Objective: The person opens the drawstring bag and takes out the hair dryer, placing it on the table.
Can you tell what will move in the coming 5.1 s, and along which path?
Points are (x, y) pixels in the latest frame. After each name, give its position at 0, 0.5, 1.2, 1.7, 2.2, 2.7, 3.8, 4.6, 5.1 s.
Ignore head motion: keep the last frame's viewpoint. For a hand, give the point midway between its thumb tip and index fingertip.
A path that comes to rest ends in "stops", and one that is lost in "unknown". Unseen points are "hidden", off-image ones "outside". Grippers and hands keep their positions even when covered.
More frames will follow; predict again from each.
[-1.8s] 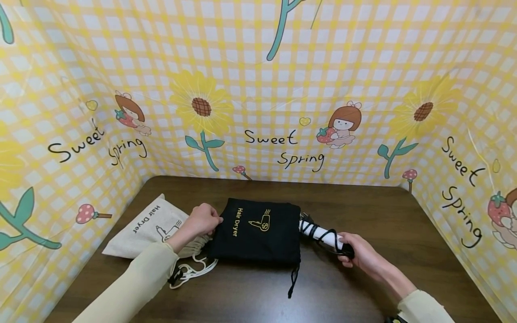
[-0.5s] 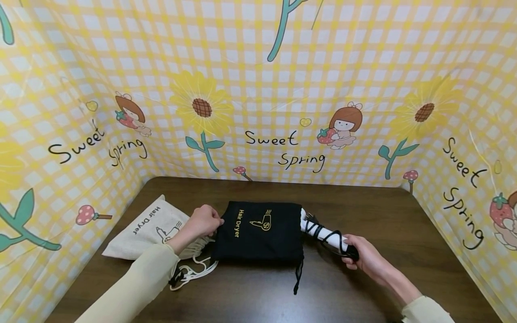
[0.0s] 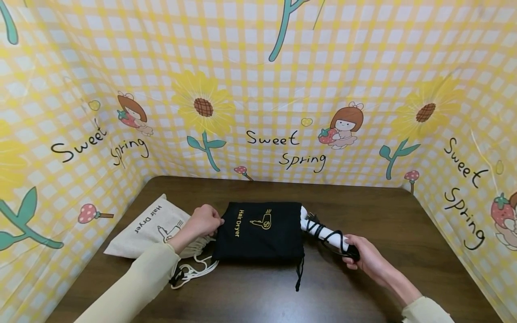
white hair dryer with wrapped black cord: (316, 230) (316, 229) (318, 227) (320, 227) (321, 226) (320, 226) (324, 224) (329, 224) (333, 224)
right hand: (332, 242) (334, 242) (336, 240) (338, 240) (338, 240) (338, 240) (342, 237) (346, 237) (349, 237)

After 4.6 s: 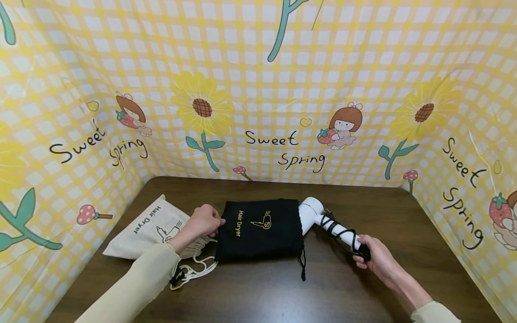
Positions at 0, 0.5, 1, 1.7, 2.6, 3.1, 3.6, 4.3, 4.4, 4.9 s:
white hair dryer with wrapped black cord: (329, 224) (332, 224) (335, 222) (340, 221) (347, 220) (350, 217) (356, 215) (369, 213) (371, 213) (377, 211)
left hand: (215, 224) (216, 224) (215, 224) (216, 224) (216, 226) (233, 230) (239, 237) stops
right hand: (345, 237) (348, 237) (350, 237) (354, 237) (360, 236) (363, 236) (367, 233) (376, 231) (377, 231) (382, 227)

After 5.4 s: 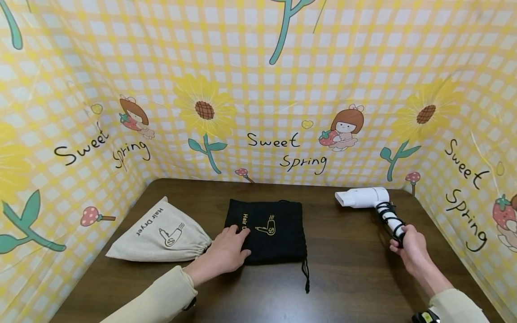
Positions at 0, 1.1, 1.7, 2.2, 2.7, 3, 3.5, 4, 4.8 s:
right hand: (389, 226) (383, 226) (381, 231) (380, 233) (381, 236) stops

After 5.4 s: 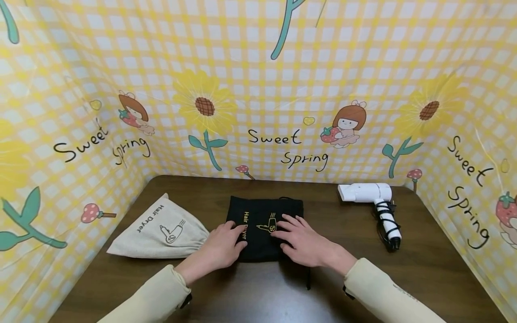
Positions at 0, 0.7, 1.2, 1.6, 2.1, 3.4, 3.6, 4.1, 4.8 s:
black drawstring bag: (266, 229) (266, 229) (266, 229) (266, 229) (272, 228) (284, 224) (286, 223) (294, 222) (307, 223)

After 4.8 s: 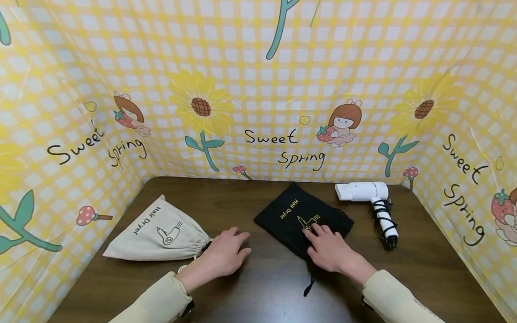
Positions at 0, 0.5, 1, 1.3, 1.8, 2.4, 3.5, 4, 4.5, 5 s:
black drawstring bag: (305, 223) (310, 224) (316, 226) (319, 228) (322, 229) stops
left hand: (242, 242) (241, 241) (240, 239) (240, 239) (240, 240) (240, 240) (213, 236) (192, 242) (189, 246) (189, 249)
right hand: (297, 237) (302, 239) (306, 241) (309, 242) (312, 243) (313, 243) (303, 236) (295, 238) (291, 239) (290, 240)

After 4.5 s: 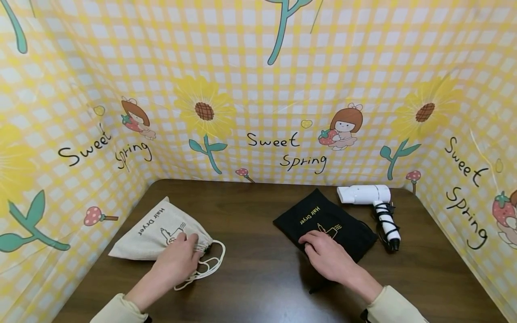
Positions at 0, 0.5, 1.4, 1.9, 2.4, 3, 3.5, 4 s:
beige drawstring bag: (159, 233) (159, 233) (175, 227) (182, 227) (187, 226) stops
left hand: (192, 247) (192, 250) (198, 249) (202, 250) (206, 252) (207, 254) (200, 257) (201, 259)
right hand: (293, 241) (291, 242) (289, 243) (283, 243) (278, 244) (274, 245) (263, 244) (247, 243)

